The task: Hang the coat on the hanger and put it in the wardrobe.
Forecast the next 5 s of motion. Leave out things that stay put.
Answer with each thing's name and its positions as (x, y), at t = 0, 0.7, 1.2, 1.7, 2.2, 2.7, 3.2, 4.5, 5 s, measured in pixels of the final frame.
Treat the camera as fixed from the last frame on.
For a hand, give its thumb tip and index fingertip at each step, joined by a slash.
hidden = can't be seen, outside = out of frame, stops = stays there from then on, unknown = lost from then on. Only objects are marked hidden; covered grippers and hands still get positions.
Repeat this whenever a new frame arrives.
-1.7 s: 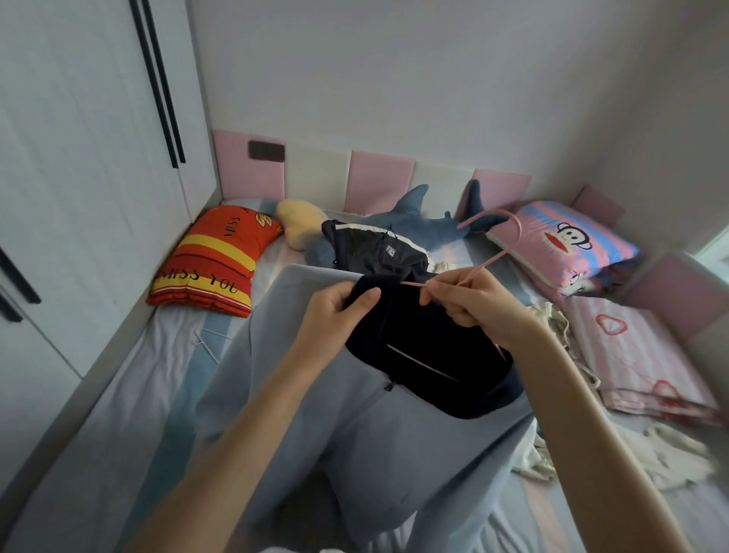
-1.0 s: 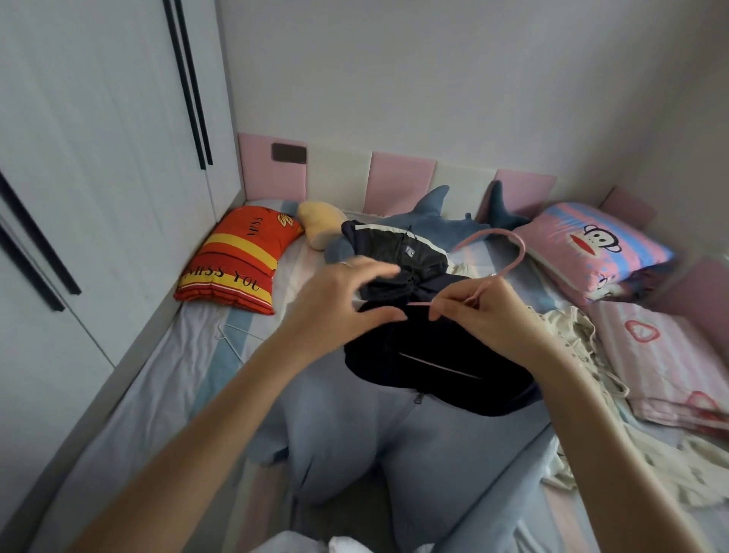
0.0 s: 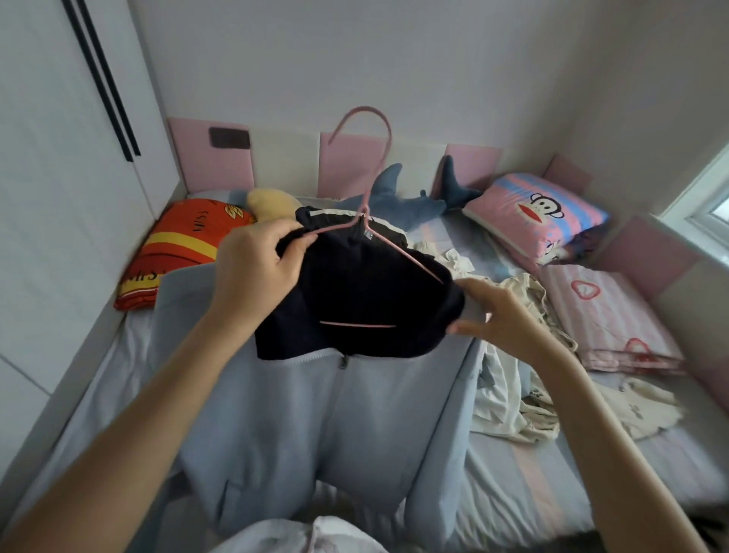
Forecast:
light blue jacket with navy collar: (336, 399) (335, 342) (327, 360) (236, 389) (300, 389) (289, 429) (289, 429) (276, 408) (285, 425)
pink wire hanger: (363, 217) (292, 161) (371, 194) (255, 163) (429, 341) (406, 412) stops
left hand: (312, 228)/(305, 231) (238, 182)/(235, 189) (326, 192)/(330, 187) (189, 141)/(193, 137) (320, 399)/(311, 386) (282, 459)/(281, 434) (236, 377)/(225, 356) (236, 354)/(234, 337) (198, 429)/(182, 418)
right hand: (439, 324)/(444, 295) (500, 260)/(498, 263) (353, 192)/(358, 222) (235, 143)/(205, 161) (420, 328)/(418, 328) (305, 463)/(298, 442) (320, 370)/(305, 352) (302, 330)/(302, 320) (313, 394)/(325, 375)

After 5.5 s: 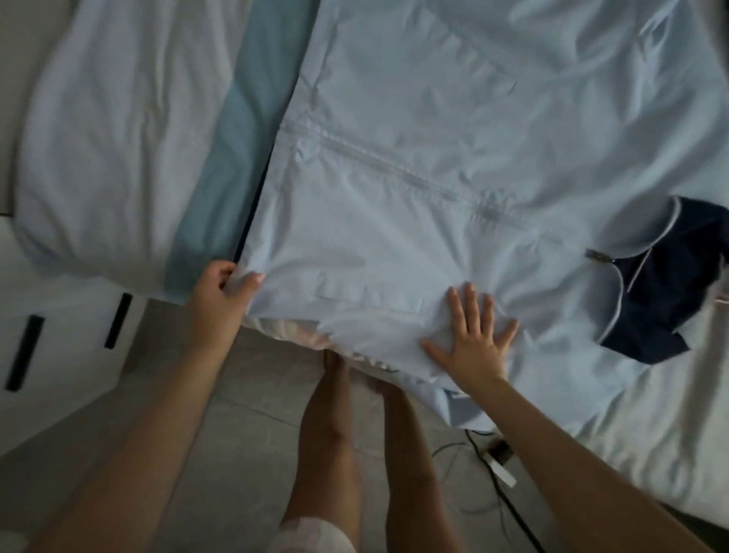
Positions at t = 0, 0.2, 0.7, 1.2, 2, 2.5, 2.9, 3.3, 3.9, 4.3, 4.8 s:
light blue jacket with navy collar: (467, 188) (466, 193) (458, 201) (456, 198) (479, 218) (479, 218) (504, 220) (716, 339) hidden hidden hidden
pink wire hanger: (720, 299) (720, 299) (720, 299) (720, 299) (720, 299) outside outside hidden hidden hidden hidden
left hand: (257, 275)/(238, 269) (256, 286)/(246, 282) (238, 285)/(226, 267) (377, 279)/(382, 285) (387, 321)/(384, 275) (427, 333)/(443, 284) (447, 334)/(433, 324) unknown
right hand: (422, 338)/(456, 289) (380, 388)/(389, 308) (388, 385)/(389, 331) (415, 342)/(397, 329) (498, 352)/(508, 314) (686, 297)/(683, 303) outside unknown

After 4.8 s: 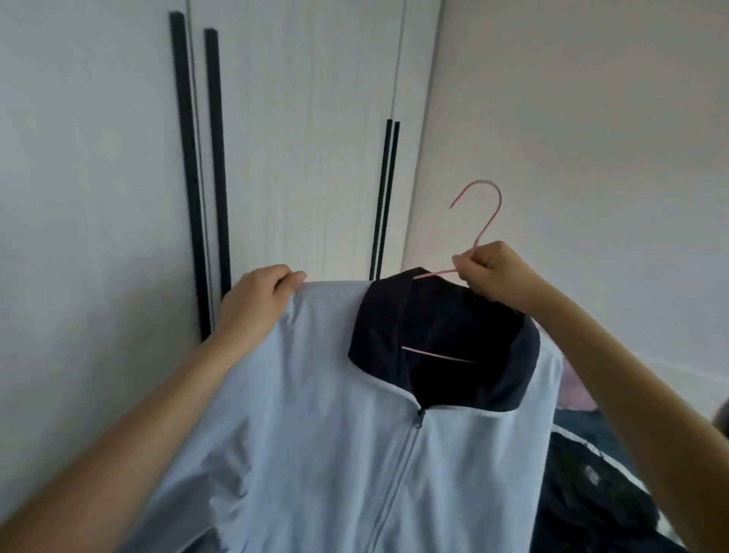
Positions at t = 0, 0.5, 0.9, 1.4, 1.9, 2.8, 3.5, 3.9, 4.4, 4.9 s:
light blue jacket with navy collar: (393, 456) (359, 395) (311, 396) (274, 446) (132, 525) (177, 505) (349, 398) (359, 378) (347, 393) (319, 396)
pink wire hanger: (470, 258) (401, 223) (384, 232) (264, 256) (127, 270) (183, 278) (369, 240) (376, 238) (375, 240) (334, 231)
white wardrobe door, right-hinged: (268, 171) (268, 171) (268, 171) (268, 171) (278, 218) (328, 214) (398, 200) (402, 191) (421, 198) (421, 198)
left hand: (299, 270)/(281, 297) (289, 294)/(264, 288) (251, 269)/(233, 297) (242, 277)/(253, 288) (86, 299)/(108, 312) (166, 300)/(167, 313) (357, 253)/(357, 255) (361, 252)/(367, 258) (361, 250)/(363, 255) (317, 241)/(305, 240)
right hand: (450, 258)/(473, 284) (390, 221)/(411, 241) (368, 233)/(395, 247) (280, 230)/(276, 256) (194, 255)/(209, 244) (281, 268)/(292, 275) (434, 262)/(428, 265) (445, 254)/(437, 259) (439, 251)/(448, 237) (388, 261)/(403, 278)

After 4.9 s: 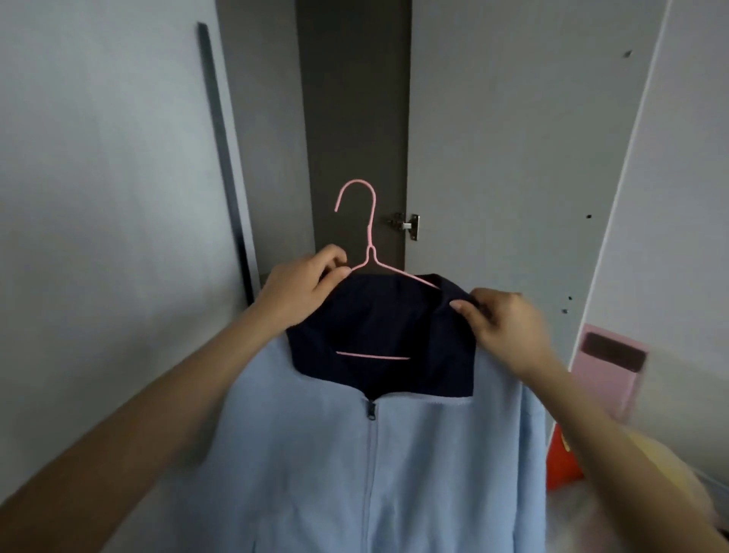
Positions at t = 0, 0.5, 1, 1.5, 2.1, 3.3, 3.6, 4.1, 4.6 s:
light blue jacket with navy collar: (376, 450) (427, 458) (423, 482) outside outside (299, 296) (275, 205) (285, 145) (273, 108)
pink wire hanger: (371, 254) (374, 276) (339, 298) (93, 382) outside (218, 69) outside outside outside
white wardrobe door, left-hinged: (114, 251) (76, 242) (63, 302) outside outside hidden hidden hidden hidden
left hand: (349, 268)/(345, 264) (266, 315)/(254, 286) (244, 363)/(246, 350) outside unknown
right hand: (454, 298)/(479, 324) (452, 308)/(482, 331) (428, 313)/(458, 339) (227, 359)/(261, 363) (108, 365)/(169, 374) (356, 145)/(380, 158) (322, 51)/(338, 55) outside outside

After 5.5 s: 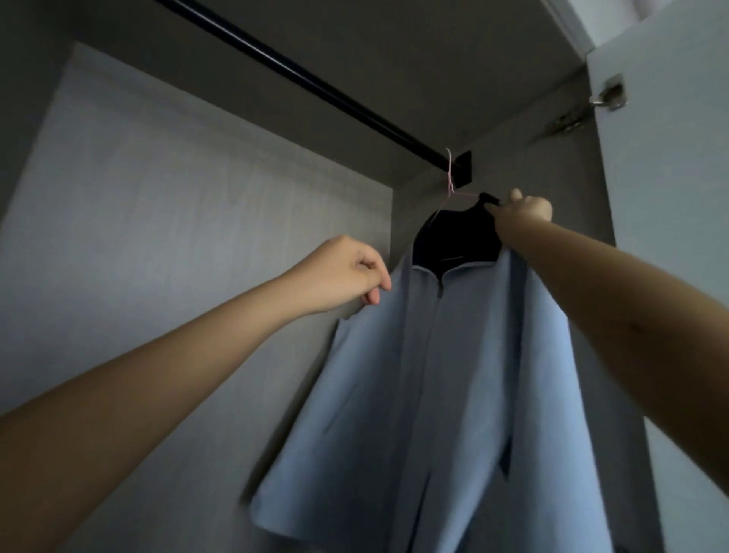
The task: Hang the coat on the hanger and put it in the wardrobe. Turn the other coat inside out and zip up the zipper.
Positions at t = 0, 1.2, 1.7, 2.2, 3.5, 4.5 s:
light blue jacket with navy collar: (444, 388) (457, 401) hidden hidden hidden hidden
pink wire hanger: (451, 188) (471, 217) (471, 217) hidden hidden hidden
left hand: (370, 274)/(390, 290) (421, 325)/(432, 340) outside unknown
right hand: (506, 218)/(493, 199) (521, 258)/(534, 226) outside outside unknown

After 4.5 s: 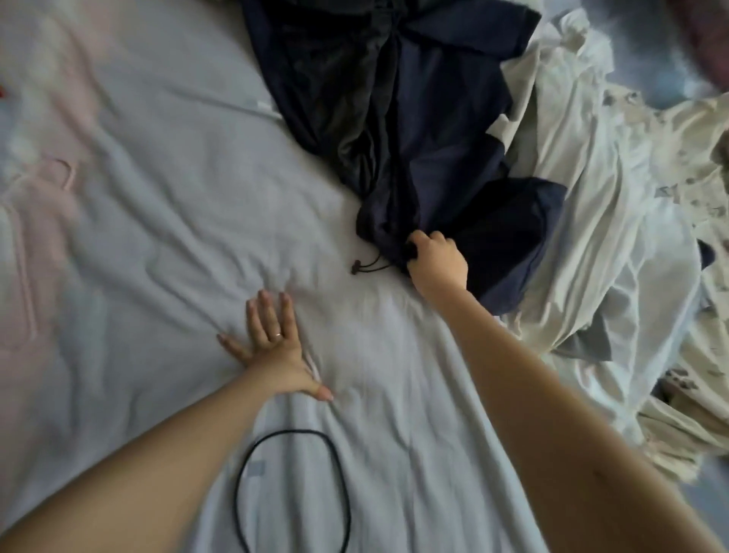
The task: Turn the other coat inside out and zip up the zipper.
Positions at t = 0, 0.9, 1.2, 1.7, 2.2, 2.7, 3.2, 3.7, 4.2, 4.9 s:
navy and white hooded jacket: (410, 137) hidden hidden hidden hidden hidden hidden hidden hidden (327, 259)
left hand: (337, 398)/(276, 293) outside unknown

